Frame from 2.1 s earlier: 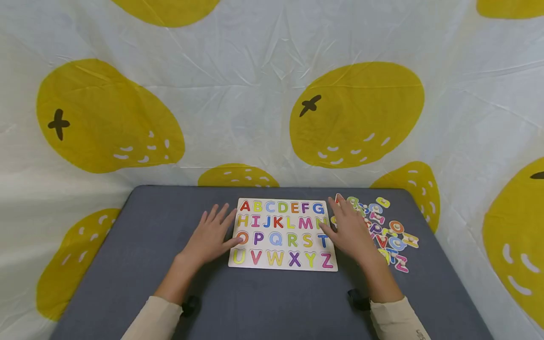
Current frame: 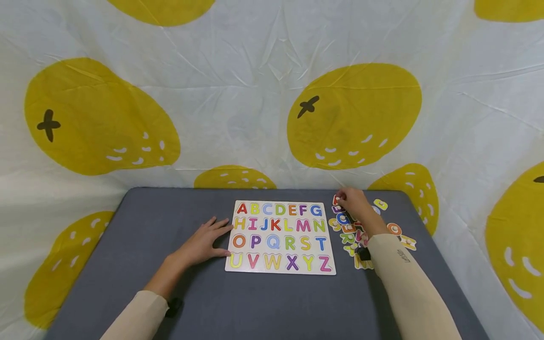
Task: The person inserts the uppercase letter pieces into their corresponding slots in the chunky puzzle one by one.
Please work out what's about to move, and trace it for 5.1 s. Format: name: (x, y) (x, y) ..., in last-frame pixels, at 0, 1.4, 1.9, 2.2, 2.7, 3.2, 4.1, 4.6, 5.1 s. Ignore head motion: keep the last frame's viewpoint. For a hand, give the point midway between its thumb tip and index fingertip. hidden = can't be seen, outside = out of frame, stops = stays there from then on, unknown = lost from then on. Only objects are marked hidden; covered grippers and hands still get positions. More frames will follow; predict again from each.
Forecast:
red letter A piece: (337, 200) (267, 205) (242, 207) stops
right hand: (343, 199) (270, 206) (250, 207) (247, 208) (245, 207) (247, 206) (326, 196) (375, 197) (389, 203)

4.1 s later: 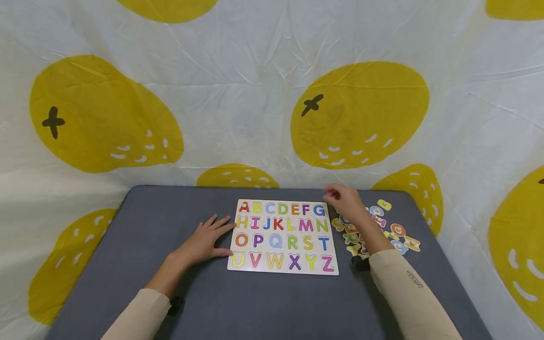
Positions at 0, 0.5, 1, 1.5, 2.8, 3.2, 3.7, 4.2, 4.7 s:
yellow letter B piece: (384, 205) (384, 204) (384, 203) (385, 204) (311, 206) (283, 206) (258, 207) stops
right hand: (329, 195) (378, 197) (392, 203) (394, 203) (318, 207) (288, 207) (266, 209) (260, 207) (262, 205)

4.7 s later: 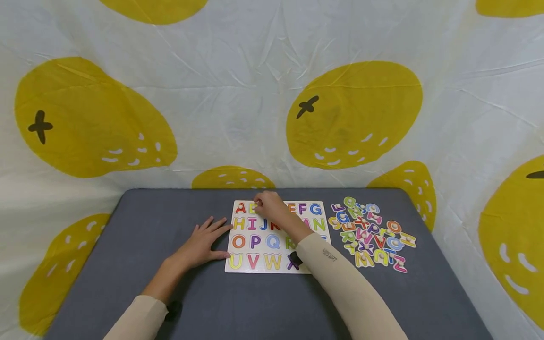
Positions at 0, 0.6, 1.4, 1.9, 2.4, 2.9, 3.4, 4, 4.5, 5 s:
light blue letter C piece: (372, 210) (372, 210) (372, 210) (371, 209) (373, 207) (360, 203) (321, 201) (279, 208) (267, 208) (267, 208)
right hand: (259, 206) (299, 202) (374, 203) (381, 208) (381, 208) (366, 205) (327, 203) (283, 207) (270, 208) (272, 206)

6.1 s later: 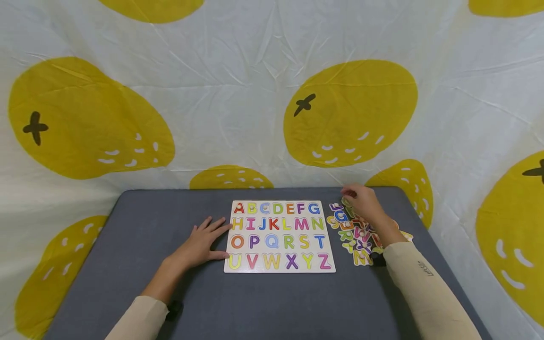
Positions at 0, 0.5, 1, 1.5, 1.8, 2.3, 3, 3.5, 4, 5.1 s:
green letter D piece: (346, 201) (347, 200) (346, 200) (333, 201) (314, 205) (290, 207) (278, 207) stops
right hand: (349, 195) (353, 200) (353, 199) (339, 200) (322, 205) (297, 209) (282, 209) (282, 207) (301, 201) (367, 214)

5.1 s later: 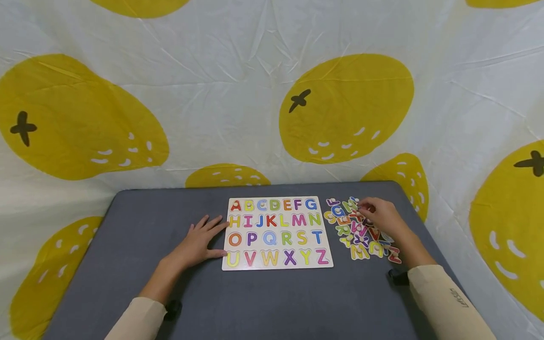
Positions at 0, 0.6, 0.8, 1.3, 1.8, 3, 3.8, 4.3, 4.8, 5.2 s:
orange letter E piece: (343, 220) (343, 220) (343, 220) (342, 218) (319, 212) (286, 204) stops
right hand: (364, 209) (355, 218) (351, 220) (348, 220) (325, 215) (290, 206) (320, 197) (338, 199) stops

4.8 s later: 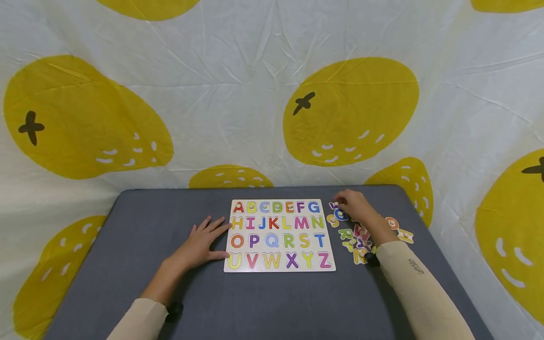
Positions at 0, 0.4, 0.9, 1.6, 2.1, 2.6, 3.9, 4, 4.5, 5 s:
purple letter F piece: (335, 205) (331, 204) (313, 206) (301, 206) stops
blue letter G piece: (341, 214) (341, 214) (341, 214) (341, 214) (341, 214) hidden (336, 210) (333, 209) (314, 207) (313, 207)
right hand: (342, 204) (338, 203) (321, 206) (306, 207) (306, 207) (329, 202) (342, 211) (339, 210) (322, 208) (318, 207)

